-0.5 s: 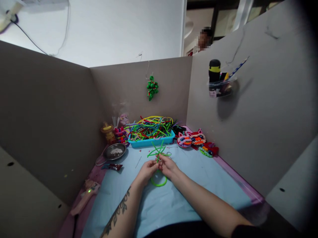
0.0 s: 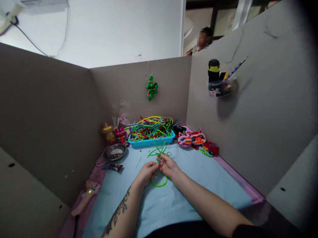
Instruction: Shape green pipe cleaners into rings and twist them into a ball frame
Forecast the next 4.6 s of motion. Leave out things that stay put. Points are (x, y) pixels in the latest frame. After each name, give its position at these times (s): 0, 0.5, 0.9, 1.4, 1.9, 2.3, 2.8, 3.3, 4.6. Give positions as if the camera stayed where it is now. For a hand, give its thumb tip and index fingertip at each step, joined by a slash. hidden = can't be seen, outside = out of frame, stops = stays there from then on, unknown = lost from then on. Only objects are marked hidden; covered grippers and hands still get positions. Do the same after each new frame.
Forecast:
green pipe cleaner star frame: (160, 153) (161, 153) (157, 157) (153, 159) (156, 160) (155, 160) (154, 160) (150, 156) (163, 153)
left hand: (160, 164)/(159, 168) (159, 165)/(158, 168) (149, 157)/(145, 152) (154, 163)/(153, 167) (156, 164)/(154, 168) (155, 164)/(153, 168) (154, 161)/(151, 167) (150, 157)/(150, 163) (151, 160)/(151, 165)
right hand: (160, 153)/(161, 155) (161, 153)/(164, 156) (156, 160)/(158, 160) (155, 161)/(157, 162) (157, 157)/(159, 158) (160, 153)/(160, 153) (163, 152)/(163, 154) (158, 157)/(159, 160) (165, 151)/(167, 155)

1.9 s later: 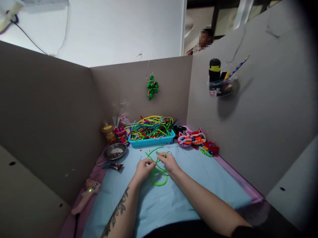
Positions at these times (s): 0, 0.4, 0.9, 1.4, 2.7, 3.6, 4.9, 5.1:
green pipe cleaner star frame: (156, 159) (155, 160) (154, 159) (150, 156) (163, 153) (159, 154) (154, 155) (154, 156)
green pipe cleaner ring: (159, 177) (159, 177) (159, 177) (159, 177) (159, 177) (148, 162) (145, 160) (150, 163)
left hand: (156, 163)/(154, 168) (155, 163)/(153, 167) (154, 160)/(151, 166) (150, 157)/(150, 162) (151, 159)/(151, 164) (146, 157)/(145, 156) (147, 157)/(146, 154) (152, 160)/(151, 159)
right hand: (157, 156)/(159, 158) (161, 152)/(160, 153) (163, 151)/(163, 153) (158, 157)/(159, 159) (165, 151)/(167, 154) (163, 154)/(163, 153) (162, 156)/(158, 155) (155, 162)/(153, 159)

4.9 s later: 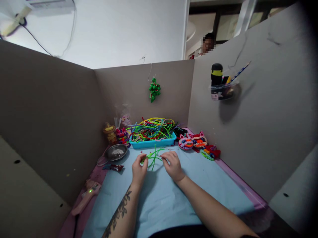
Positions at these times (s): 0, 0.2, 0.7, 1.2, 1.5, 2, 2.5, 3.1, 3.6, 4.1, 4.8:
green pipe cleaner star frame: (155, 157) (156, 158) (156, 159) (155, 163) (155, 165) (157, 164) stops
left hand: (148, 159)/(147, 156) (153, 162)/(152, 161) (154, 161)/(150, 160) (152, 161)/(149, 161) (152, 161)/(149, 160) (153, 160)/(150, 158) (154, 161)/(155, 157) (154, 160)/(153, 158) (155, 164)/(157, 162) stops
right hand: (163, 159)/(160, 158) (157, 164)/(154, 161) (158, 162)/(156, 163) (156, 160)/(152, 157) (156, 162)/(149, 158) (157, 159)/(154, 158) (158, 157)/(156, 160) (156, 161)/(155, 160) (155, 161)/(158, 165) (157, 160)/(156, 160) (160, 159)/(157, 156)

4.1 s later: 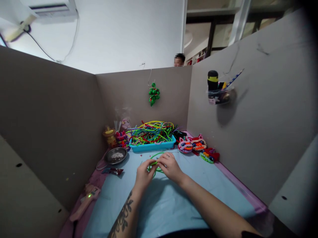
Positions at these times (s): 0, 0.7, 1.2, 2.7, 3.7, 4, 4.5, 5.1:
green pipe cleaner ring: (152, 168) (153, 168) (153, 168) (146, 163) (153, 165) (155, 165) (155, 167) (155, 174)
left hand: (156, 166)/(156, 163) (156, 166)/(155, 165) (157, 167)/(156, 167) (147, 159)/(143, 155) (151, 161)/(150, 161) (154, 164)/(150, 162) (154, 165)/(152, 161) (152, 163)/(154, 162)
right hand: (158, 163)/(156, 163) (160, 162)/(158, 160) (160, 163)/(156, 164) (166, 155)/(167, 149) (159, 165)/(160, 166) (159, 164)/(161, 166) (160, 166)/(161, 167) (159, 170)/(161, 170)

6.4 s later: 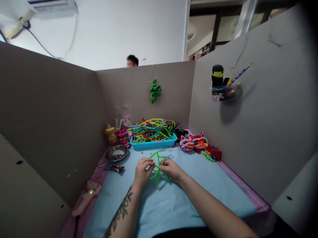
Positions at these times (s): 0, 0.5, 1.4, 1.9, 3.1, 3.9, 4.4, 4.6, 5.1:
left hand: (155, 166)/(156, 165) (155, 166)/(155, 162) (152, 161)/(152, 158) (151, 159)/(151, 160) (155, 164)/(155, 160) (153, 166)/(153, 163) stops
right hand: (158, 168)/(160, 169) (159, 169)/(162, 171) (158, 172)/(158, 173) (155, 173)/(156, 173) (160, 164)/(158, 166) (160, 169)/(153, 165) (161, 166)/(153, 163) (160, 166)/(153, 163) (160, 165)/(156, 164)

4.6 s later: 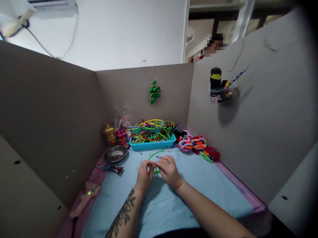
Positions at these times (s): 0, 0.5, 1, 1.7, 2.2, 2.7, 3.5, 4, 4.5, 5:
green pipe cleaner ring: (156, 169) (156, 169) (156, 168) (155, 167) (156, 168) (154, 162) (155, 167) stops
left hand: (153, 166)/(152, 164) (154, 166)/(154, 165) (155, 167)/(154, 164) (155, 167)/(154, 167) (156, 167)/(156, 165) (151, 161)/(149, 158) (154, 164)/(155, 166) (155, 163)/(155, 166) (157, 164)/(157, 168) (160, 167)/(158, 164)
right hand: (160, 166)/(153, 163) (159, 165)/(155, 165) (161, 164)/(156, 164) (160, 165)/(158, 167) (160, 164)/(158, 165) (161, 163)/(158, 158) (159, 164)/(157, 165) stops

